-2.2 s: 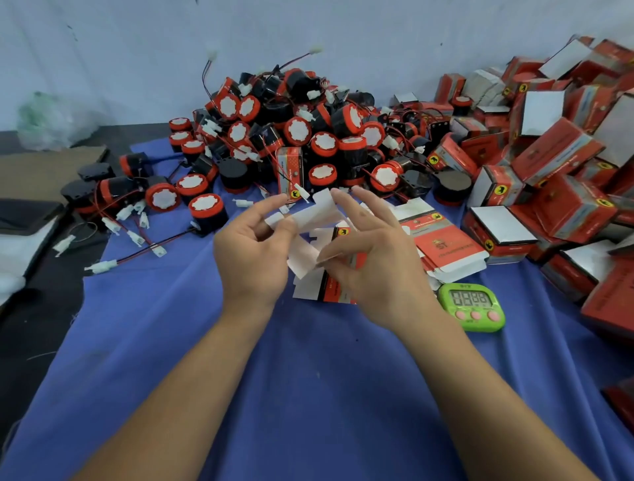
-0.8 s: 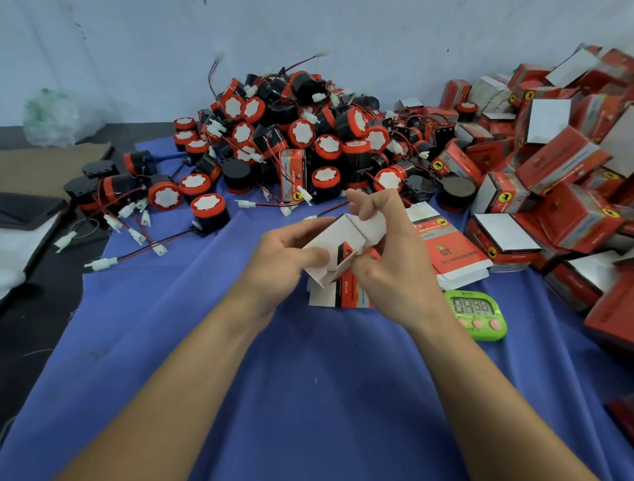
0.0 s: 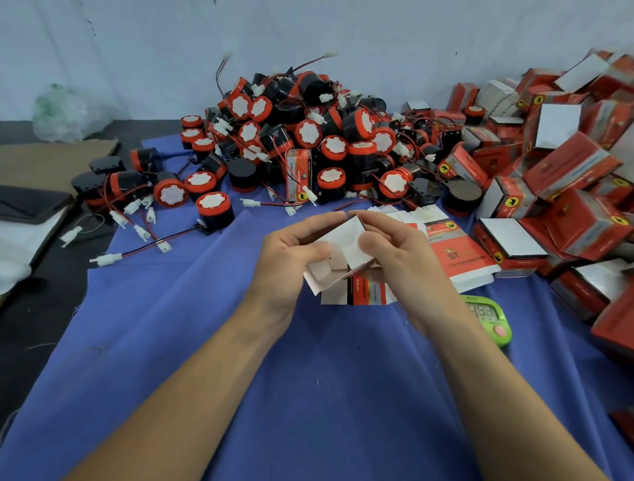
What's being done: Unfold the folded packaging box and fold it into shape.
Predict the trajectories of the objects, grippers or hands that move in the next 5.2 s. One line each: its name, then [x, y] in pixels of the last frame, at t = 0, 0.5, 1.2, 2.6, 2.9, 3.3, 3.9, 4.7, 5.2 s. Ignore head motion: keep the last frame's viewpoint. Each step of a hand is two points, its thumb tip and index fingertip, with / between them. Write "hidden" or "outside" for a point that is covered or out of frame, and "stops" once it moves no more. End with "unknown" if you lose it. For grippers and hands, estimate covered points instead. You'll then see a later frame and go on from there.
red and white packaging box: [339, 255] [344, 241] [331, 229] [343, 249] [341, 250] [344, 247] [328, 223] [353, 228] [335, 228]
left hand: [328, 247]/[350, 218] [332, 227]/[334, 210] [315, 223]/[322, 200] [338, 240]/[345, 209] [332, 245]/[340, 217] [339, 237]/[343, 209] [343, 256]/[346, 208] [359, 268]/[345, 238] [338, 248]/[331, 216]
right hand: [363, 240]/[344, 214] [372, 233]/[365, 209] [356, 243]/[364, 226] [362, 252]/[389, 191] [359, 255]/[377, 198] [363, 249]/[380, 200] [366, 219]/[346, 222] [341, 254]/[345, 219] [351, 248]/[339, 223]

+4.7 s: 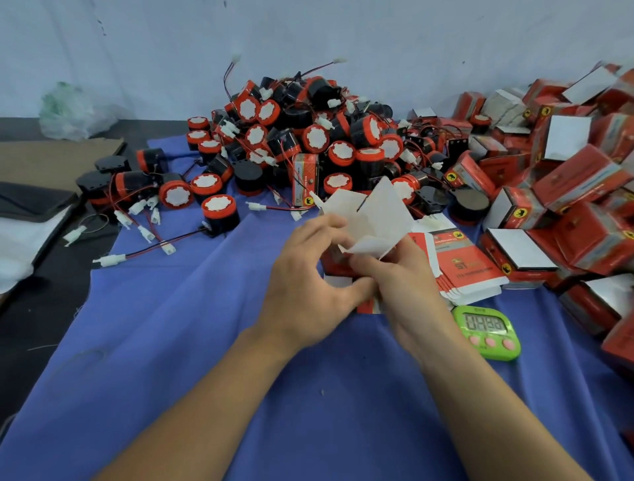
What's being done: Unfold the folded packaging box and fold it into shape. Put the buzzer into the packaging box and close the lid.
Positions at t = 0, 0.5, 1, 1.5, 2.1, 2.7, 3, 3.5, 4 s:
red and white packaging box: [362, 236] [343, 235] [329, 244] [304, 231] [297, 230] [298, 231] [309, 235] [302, 233] [314, 231]
red and black wired buzzer: [338, 185] [338, 185] [338, 185] [338, 185] [338, 185] [358, 176] [379, 220] [335, 292] [354, 206]
red and white packaging box: [367, 303] [367, 303] [367, 303] [380, 264] [383, 273] stops
left hand: [367, 276]/[353, 245] [346, 255]/[339, 223] [333, 280]/[322, 223] [305, 261]/[286, 231] [300, 259]/[281, 230] [305, 260]/[283, 233] [309, 271]/[296, 239] [300, 266]/[287, 236] [315, 269]/[313, 227]
right hand: [349, 262]/[353, 226] [359, 256]/[347, 230] [364, 239]/[382, 205] [399, 268]/[391, 231] [352, 219]/[351, 196] [363, 193]/[362, 165] [380, 246]/[379, 193] [328, 260]/[342, 250] [336, 227]/[377, 183]

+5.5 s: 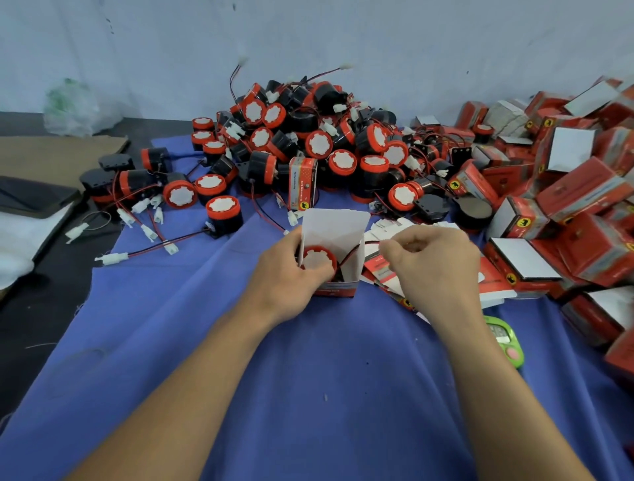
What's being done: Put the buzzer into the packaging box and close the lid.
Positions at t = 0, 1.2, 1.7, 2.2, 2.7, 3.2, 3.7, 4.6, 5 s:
red and white packaging box: [333, 258] [333, 255] [335, 258] [339, 257] [339, 261] [336, 266] [334, 274] [337, 282] [338, 286]
red and black wired buzzer: [319, 263] [322, 260] [327, 261] [329, 262] [327, 263] [328, 273] [328, 273] hidden hidden
left hand: [327, 260]/[326, 242] [343, 259]/[324, 248] [347, 257]/[325, 243] [343, 267]/[337, 246] [349, 269]/[335, 250] [323, 269]/[348, 244] [327, 272]/[340, 248] [325, 300]/[334, 265] [328, 280]/[339, 259]
right hand: [386, 241]/[387, 255] [355, 272]/[350, 282] [361, 254]/[351, 258] [363, 260]/[357, 264] [385, 237]/[374, 213] [348, 264]/[341, 243] [353, 269]/[335, 246] [346, 305]/[333, 263] [351, 285]/[333, 265]

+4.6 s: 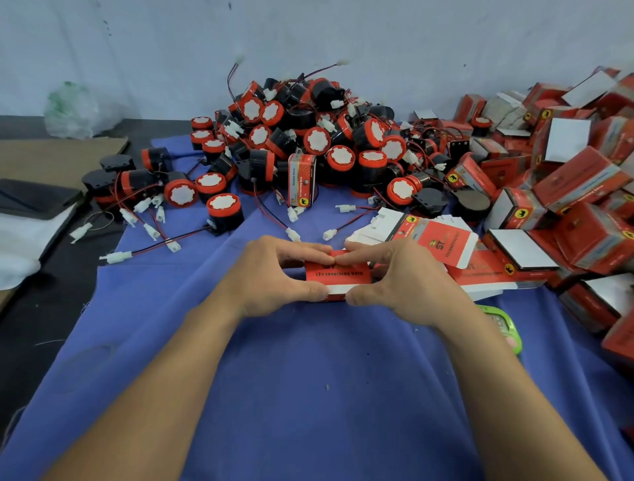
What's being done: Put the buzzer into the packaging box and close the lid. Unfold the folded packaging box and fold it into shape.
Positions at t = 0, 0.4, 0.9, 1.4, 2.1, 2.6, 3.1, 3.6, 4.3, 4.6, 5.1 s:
red and white packaging box: [337, 276] [338, 280] [341, 281] [342, 282] [341, 282] [339, 281] [337, 277] [515, 109] hidden hidden hidden
red and white packaging box: [421, 236] [421, 236] [421, 236] [421, 236] [421, 236] [421, 236] [421, 236] [421, 236] [359, 231] [360, 237] [347, 242]
left hand: [326, 294]/[334, 259] [328, 273]/[338, 253] [333, 278]/[336, 261] [334, 283]/[340, 264] [330, 285]/[342, 269] [324, 301]/[341, 267] [334, 278]/[328, 233] [296, 232]/[315, 237] [311, 248]/[310, 206] [307, 221]/[329, 231] [296, 230]/[300, 266]
right hand: [347, 298]/[333, 257] [351, 278]/[333, 259] [355, 264]/[338, 256] [357, 263]/[339, 256] [352, 279]/[342, 262] [354, 281]/[341, 268] [348, 273]/[344, 247] [468, 182]/[451, 182] [369, 247]/[359, 247] [372, 246]/[367, 232] [361, 256]/[384, 184]

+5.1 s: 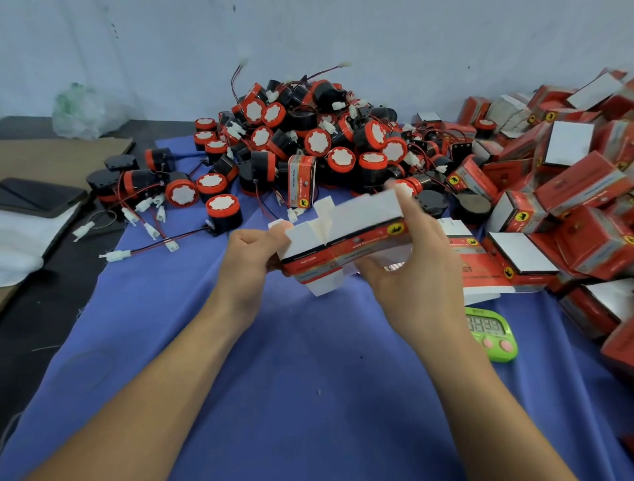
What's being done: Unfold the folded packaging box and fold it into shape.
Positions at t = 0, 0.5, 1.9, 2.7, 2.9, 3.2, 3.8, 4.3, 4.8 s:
red and white packaging box: [342, 243] [345, 240] [347, 276] [328, 262] [329, 262] [330, 276] [317, 275] [334, 273] [345, 274]
left hand: [292, 230]/[295, 266] [311, 252]/[319, 259] [341, 244]/[304, 219] [346, 268]/[315, 203] [349, 267]/[311, 201] [327, 251]/[307, 216] [296, 255]/[295, 217] [314, 249]/[335, 225] [320, 256]/[342, 233]
right hand: [357, 257]/[380, 185] [315, 275]/[323, 236] [369, 221]/[368, 234] [361, 225]/[359, 224] [372, 221]/[366, 223] [354, 263]/[372, 252] [334, 243]/[315, 247] [349, 264]/[327, 249] [357, 259]/[342, 241]

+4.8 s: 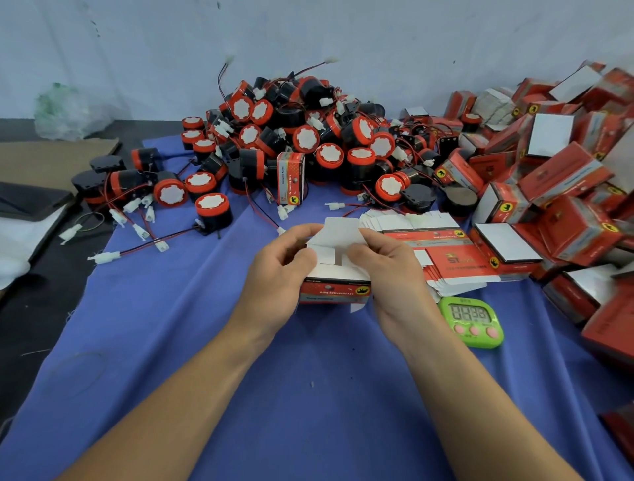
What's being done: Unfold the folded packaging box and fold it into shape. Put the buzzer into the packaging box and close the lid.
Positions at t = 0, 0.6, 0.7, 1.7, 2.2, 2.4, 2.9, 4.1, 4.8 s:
red and white packaging box: [335, 268] [334, 275] [332, 275] [323, 239] [299, 240] [300, 240] [302, 240] [302, 237] [301, 262]
red and black wired buzzer: [391, 186] [391, 186] [391, 186] [391, 186] [391, 186] [385, 184] [400, 156] [293, 303] [310, 242]
left hand: [310, 251]/[331, 228] [322, 265]/[330, 255] [320, 267]/[329, 241] [325, 253]/[303, 206] [302, 271]/[289, 229] [301, 272]/[288, 228] [303, 272]/[290, 228] [305, 273]/[291, 229] [306, 288]/[309, 238]
right hand: [347, 253]/[331, 236] [336, 268]/[324, 231] [336, 269]/[327, 230] [341, 267]/[324, 230] [377, 226]/[367, 199] [384, 200]/[386, 167] [394, 169]/[400, 139] [311, 322]/[305, 273] [325, 265]/[299, 212]

